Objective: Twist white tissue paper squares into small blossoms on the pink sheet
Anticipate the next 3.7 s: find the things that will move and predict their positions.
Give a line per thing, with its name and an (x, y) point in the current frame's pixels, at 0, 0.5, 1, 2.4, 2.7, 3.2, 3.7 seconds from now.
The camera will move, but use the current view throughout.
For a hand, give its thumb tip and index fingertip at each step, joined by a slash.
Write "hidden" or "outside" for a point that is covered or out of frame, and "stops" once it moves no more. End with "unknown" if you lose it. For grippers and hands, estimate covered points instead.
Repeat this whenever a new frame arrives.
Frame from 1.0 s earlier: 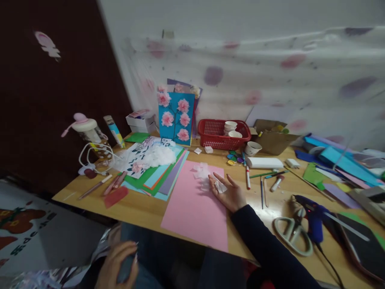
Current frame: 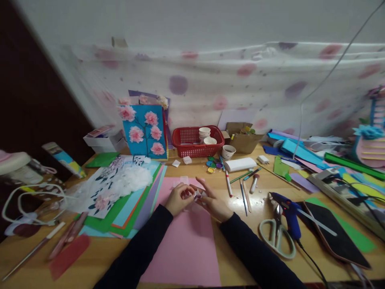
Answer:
left hand: (195, 197)/(194, 195) (193, 193)/(186, 190) (193, 196)/(191, 191) (192, 194)/(188, 187) (186, 188)/(180, 183) (193, 192)/(185, 190) (197, 198)/(184, 199)
right hand: (198, 198)/(197, 179) (203, 190)/(201, 187) (196, 193)/(198, 195) (196, 194)/(196, 196) (198, 194)/(198, 196) (203, 195)/(203, 194) (199, 194)/(205, 195)

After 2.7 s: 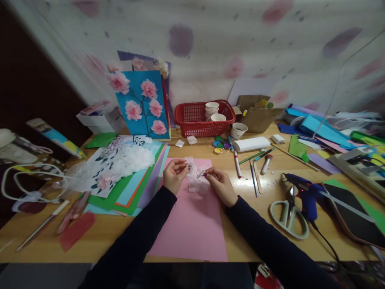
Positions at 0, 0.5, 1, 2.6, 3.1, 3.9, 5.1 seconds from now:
black smartphone with orange edge: (354, 213) (354, 213) (354, 213) (354, 213) (354, 213) (383, 213) outside
folded white tissue square: (201, 173) (205, 173) (203, 176) hidden (236, 180) stops
thin white tissue piece: hidden hidden hidden (205, 181) (202, 180) (205, 190) (206, 189)
left hand: (191, 168)/(184, 163) (199, 172)/(190, 170) (204, 179)/(189, 180) (206, 175)/(201, 177) (203, 177)/(193, 174) (211, 186)/(201, 179) (211, 183)/(202, 183)
right hand: (205, 175)/(205, 176) (210, 175)/(210, 174) (206, 174)/(212, 175) (229, 161)/(219, 173) (377, 252)/(369, 251) (375, 224)/outside outside

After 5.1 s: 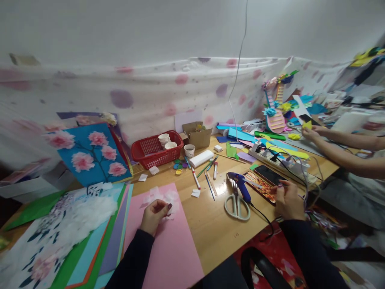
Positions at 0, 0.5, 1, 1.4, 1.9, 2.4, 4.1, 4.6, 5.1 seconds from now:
left hand: (171, 204)/(166, 208) (171, 204)/(164, 207) (173, 207)/(167, 206) (173, 207)/(167, 208) (174, 207)/(168, 208) (176, 208)/(169, 210) (174, 207)/(168, 210) (165, 203)/(158, 207) (166, 204)/(160, 205)

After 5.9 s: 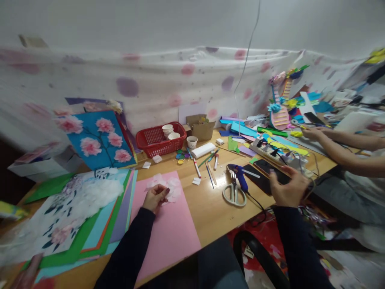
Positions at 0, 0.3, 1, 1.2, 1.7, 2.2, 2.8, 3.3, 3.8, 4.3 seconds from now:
folded white tissue square: (196, 181) (196, 181) (196, 181) (196, 181) (196, 181) (195, 180) (194, 180) (163, 187) (163, 184) (164, 188)

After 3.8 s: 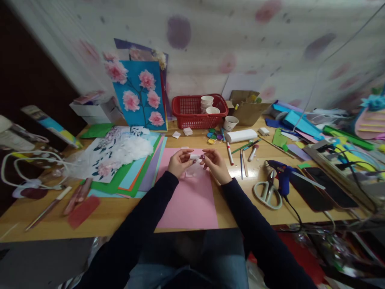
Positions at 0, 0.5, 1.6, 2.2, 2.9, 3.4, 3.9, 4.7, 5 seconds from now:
left hand: (197, 163)/(193, 153) (196, 163)/(193, 153) (202, 165)/(193, 165) (197, 159)/(194, 154) (186, 152)/(180, 148) (200, 165)/(195, 155) (198, 167)/(196, 155) (190, 159)/(187, 151) (186, 158)/(185, 151)
right hand: (202, 158)/(203, 152) (199, 164)/(202, 154) (199, 162)/(200, 164) (200, 161)/(201, 162) (206, 159)/(208, 159) (197, 163)/(197, 164) (199, 161)/(199, 164) (203, 157)/(201, 160) (203, 157)/(201, 160)

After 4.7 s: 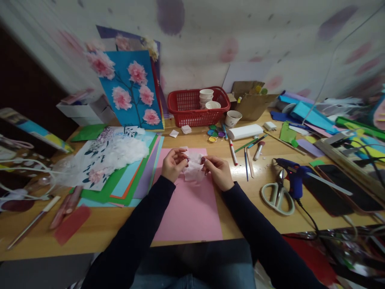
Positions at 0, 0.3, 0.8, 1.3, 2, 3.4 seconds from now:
left hand: (188, 162)/(185, 152) (184, 160)/(182, 153) (182, 160)/(185, 155) (195, 165)/(198, 161) (175, 152)/(175, 152) (177, 127)/(173, 124)
right hand: (202, 159)/(200, 162) (202, 159)/(200, 163) (205, 157)/(203, 162) (201, 160)/(198, 165) (205, 158)/(204, 162) (211, 152)/(213, 166)

